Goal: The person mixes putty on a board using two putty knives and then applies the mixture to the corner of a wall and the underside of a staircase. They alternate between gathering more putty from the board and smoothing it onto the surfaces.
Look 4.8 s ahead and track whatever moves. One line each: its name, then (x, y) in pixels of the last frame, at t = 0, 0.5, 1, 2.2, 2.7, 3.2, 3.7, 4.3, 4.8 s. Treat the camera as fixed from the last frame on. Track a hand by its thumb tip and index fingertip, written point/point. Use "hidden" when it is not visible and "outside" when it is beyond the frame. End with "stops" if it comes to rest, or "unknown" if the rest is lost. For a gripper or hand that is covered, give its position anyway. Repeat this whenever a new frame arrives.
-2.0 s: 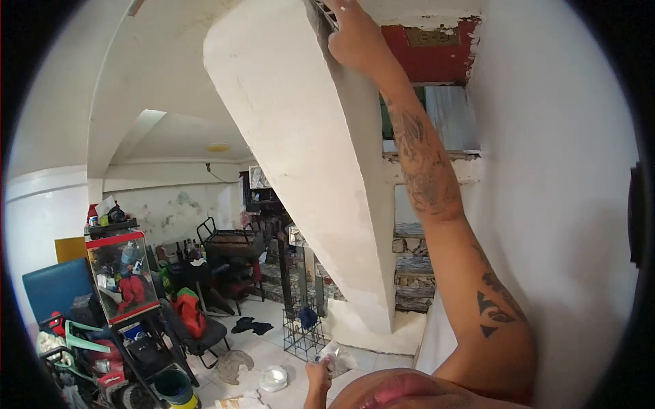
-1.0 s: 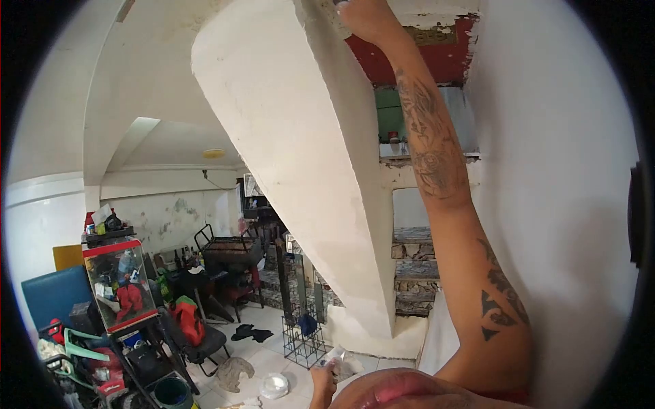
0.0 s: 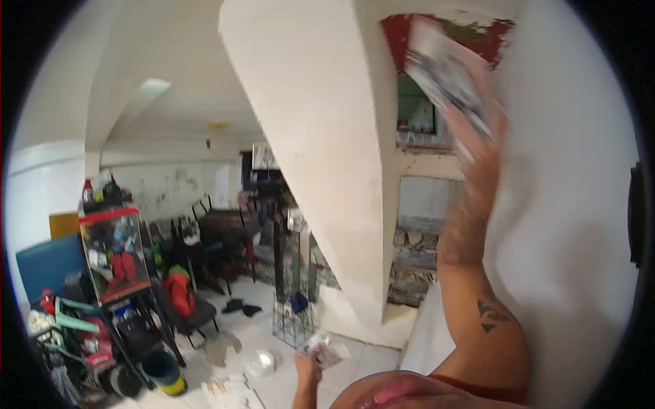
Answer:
dark putty-stained scraper blade: (446, 74) (315, 320) (312, 325) outside outside outside (370, 47) (366, 39) (363, 33)
silver putty knife with blue grip: (325, 350) (284, 336) (280, 336) (327, 348) (326, 350) (331, 350) (329, 350) (326, 342) (334, 344)
left hand: (318, 350)/(317, 347) (273, 330)/(274, 332) (272, 332)/(270, 332) (324, 343)/(322, 344) (320, 347)/(316, 346) (325, 348)/(323, 346) (324, 350)/(323, 348) (322, 340)/(321, 339) (327, 341)/(327, 341)
right hand: (432, 99)/(424, 48) (322, 332)/(308, 310) (322, 328)/(301, 321) outside outside (376, 3)/outside (378, 63)/(358, 24) (391, 9)/outside (373, 42)/(357, 2)

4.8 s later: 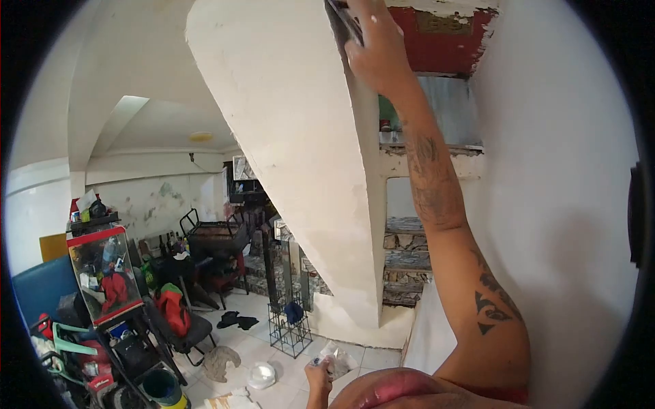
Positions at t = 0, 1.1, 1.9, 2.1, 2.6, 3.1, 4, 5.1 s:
dark putty-stained scraper blade: (345, 20) (319, 341) (298, 380) (317, 369) (455, 112) (397, 17) (383, 6) (397, 84)
silver putty knife with blue grip: (336, 361) (292, 352) (274, 375) (262, 368) (325, 384) (324, 372) (328, 368) (331, 371)
left hand: (328, 359)/(327, 359) (280, 353)/(279, 354) (266, 369)/(268, 371) (254, 366)/(256, 369) (314, 380)/(314, 382) (317, 369)/(313, 364) (324, 364)/(324, 365) (328, 368)/(329, 369)
right hand: (357, 30)/outside (324, 351)/(311, 329) (314, 380)/(292, 380) (334, 368)/(310, 359) (448, 130)/(455, 97) (403, 24)/outside (387, 11)/outside (404, 86)/(390, 52)

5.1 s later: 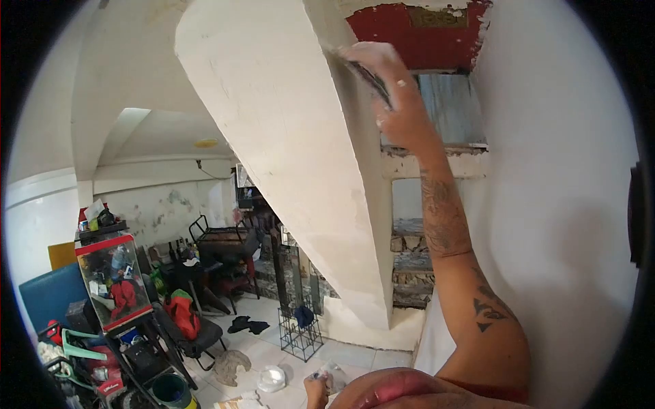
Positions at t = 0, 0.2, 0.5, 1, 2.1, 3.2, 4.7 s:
dark putty-stained scraper blade: (368, 80) (364, 6) (338, 16) (339, 53) (402, 74) (401, 76) (363, 113)
silver putty knife with blue grip: (331, 377) (333, 374) (334, 375) (337, 376) (336, 378) (341, 378) (352, 379)
left hand: (327, 374)/(328, 375) (329, 370)/(329, 370) (330, 373)/(331, 373) (334, 374)/(335, 373) (332, 375)/(330, 372) (339, 375)/(339, 373) (350, 376)/(352, 377)
right hand: (378, 81)/(353, 46) (371, 8)/outside (344, 21)/outside (348, 60)/(324, 20) (399, 85)/(387, 48) (402, 87)/(387, 50) (377, 123)/(348, 87)

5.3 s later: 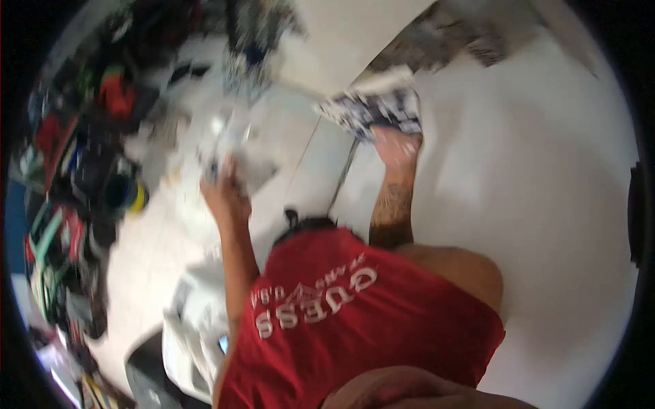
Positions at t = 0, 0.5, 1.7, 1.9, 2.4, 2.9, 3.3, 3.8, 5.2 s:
dark putty-stained scraper blade: (375, 110) (279, 155) hidden hidden hidden hidden hidden hidden hidden
silver putty knife with blue grip: (246, 170) (234, 170) (252, 197) (270, 192) (278, 181) (281, 178) (287, 179) (292, 182) (300, 181)
left hand: (235, 159)/(234, 159) (214, 169)/(217, 168) (248, 199)/(247, 197) (263, 190)/(263, 185) (271, 182)/(271, 175) (281, 178)/(284, 173) (283, 180)/(281, 171) (287, 182)/(283, 172) (295, 181)/(299, 177)
right hand: (384, 116)/(396, 77) (288, 163)/(258, 154) unknown

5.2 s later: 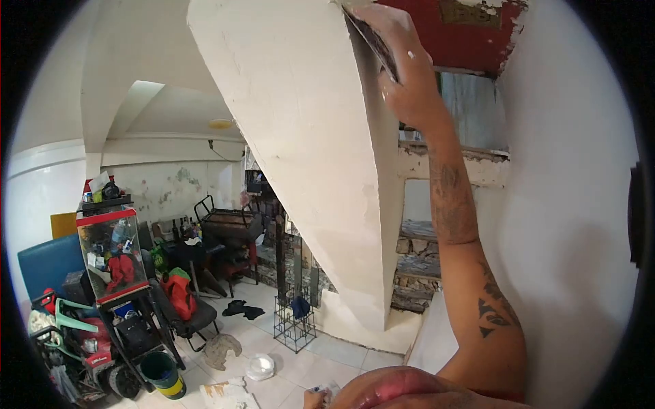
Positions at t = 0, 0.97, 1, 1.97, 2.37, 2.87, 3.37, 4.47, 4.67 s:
dark putty-stained scraper blade: (374, 44) hidden hidden (345, 318) (306, 357) (319, 391) (252, 399) (239, 398) (219, 371)
silver putty knife with blue grip: (329, 392) hidden hidden (291, 371) (282, 364) (274, 399) (285, 400) (293, 396) (253, 396)
left hand: (324, 391)/(328, 389) (329, 392)/(325, 388) (329, 392)/(326, 388) (288, 371)/(284, 373) (273, 362)/(274, 362) (267, 399)/(269, 402) (282, 399)/(284, 400) (291, 397)/(293, 397) (252, 396)/(253, 397)
right hand: (391, 60)/(355, 12) (387, 12)/outside (386, 17)/outside (346, 328)/(351, 303) (315, 364)/(298, 350) (319, 387)/(312, 391) (254, 397)/(250, 400) (241, 396)/(234, 400) (224, 368)/(215, 371)

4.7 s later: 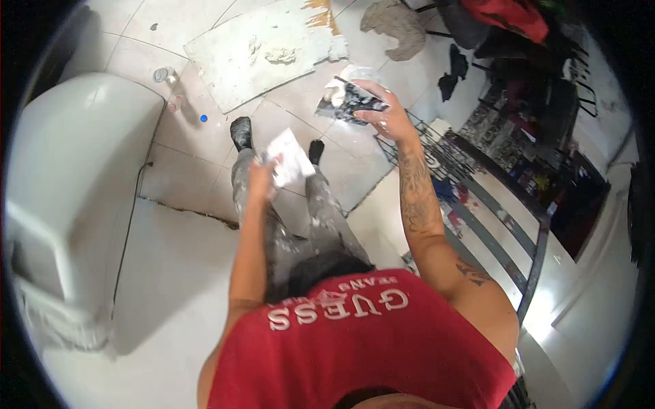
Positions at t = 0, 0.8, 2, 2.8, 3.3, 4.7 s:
dark putty-stained scraper blade: (348, 100) (343, 393) outside outside (185, 405) outside
silver putty knife with blue grip: (287, 158) outside outside outside (152, 396) outside
left hand: (285, 160)/(285, 157) outside outside outside (152, 401)/(149, 394) outside
right hand: (356, 118)/(348, 85) (356, 378)/outside outside outside (207, 403)/(175, 408) outside

